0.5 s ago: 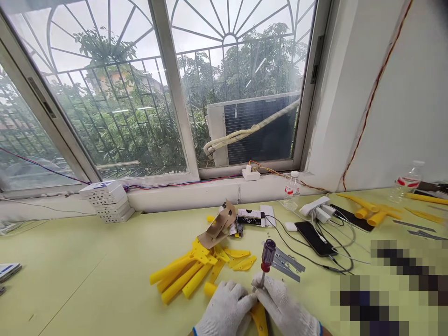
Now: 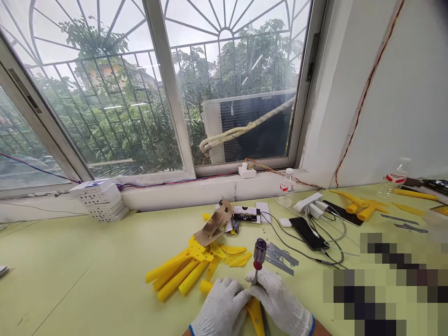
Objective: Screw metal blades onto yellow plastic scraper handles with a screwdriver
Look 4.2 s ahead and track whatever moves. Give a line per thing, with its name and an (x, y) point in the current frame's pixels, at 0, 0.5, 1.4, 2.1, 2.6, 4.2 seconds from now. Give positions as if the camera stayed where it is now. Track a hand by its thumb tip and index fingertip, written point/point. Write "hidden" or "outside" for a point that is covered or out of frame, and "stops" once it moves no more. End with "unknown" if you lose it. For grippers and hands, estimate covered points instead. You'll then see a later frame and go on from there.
screwdriver with purple and red handle: (258, 265) (254, 258) (262, 260) (256, 256) (259, 267) (288, 249)
right hand: (252, 287)/(247, 283) (256, 283)/(246, 276) (259, 281)/(249, 274) (253, 288)/(246, 284) (253, 286)/(251, 290) (260, 268)/(260, 263)

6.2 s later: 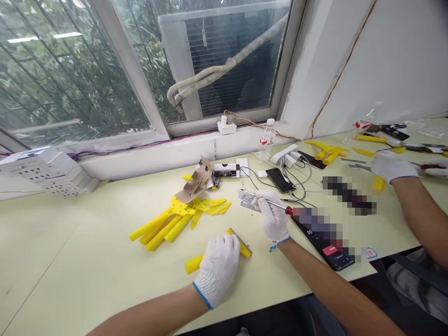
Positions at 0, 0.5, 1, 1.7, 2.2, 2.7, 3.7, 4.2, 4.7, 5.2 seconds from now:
screwdriver with purple and red handle: hidden hidden (270, 206) (249, 207) (248, 209) (240, 219) stops
yellow plastic scraper with metal blade: (221, 254) (227, 229) (217, 237) stops
left hand: (229, 247)/(232, 240) (231, 227)/(235, 220) (221, 239)/(228, 229) (228, 239)/(233, 237) (228, 239)/(233, 237) (230, 239)/(233, 235) (232, 241)/(232, 238) (231, 240)/(232, 239) stops

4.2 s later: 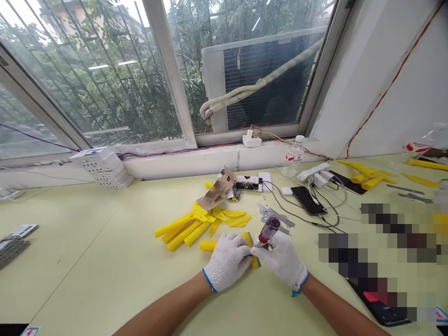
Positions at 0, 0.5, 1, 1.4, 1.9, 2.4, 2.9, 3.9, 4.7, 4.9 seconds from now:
screwdriver with purple and red handle: (264, 238) (263, 238) (263, 238) (259, 237) (252, 243) (257, 240) (255, 237) (258, 233) stops
right hand: (252, 247)/(257, 251) (251, 248)/(256, 251) (252, 248)/(258, 252) (251, 248)/(250, 251) (252, 251)/(245, 251) (248, 252)/(241, 251) (251, 252)/(243, 245) (248, 257)/(242, 240) (250, 253)/(241, 244) (250, 253)/(241, 244)

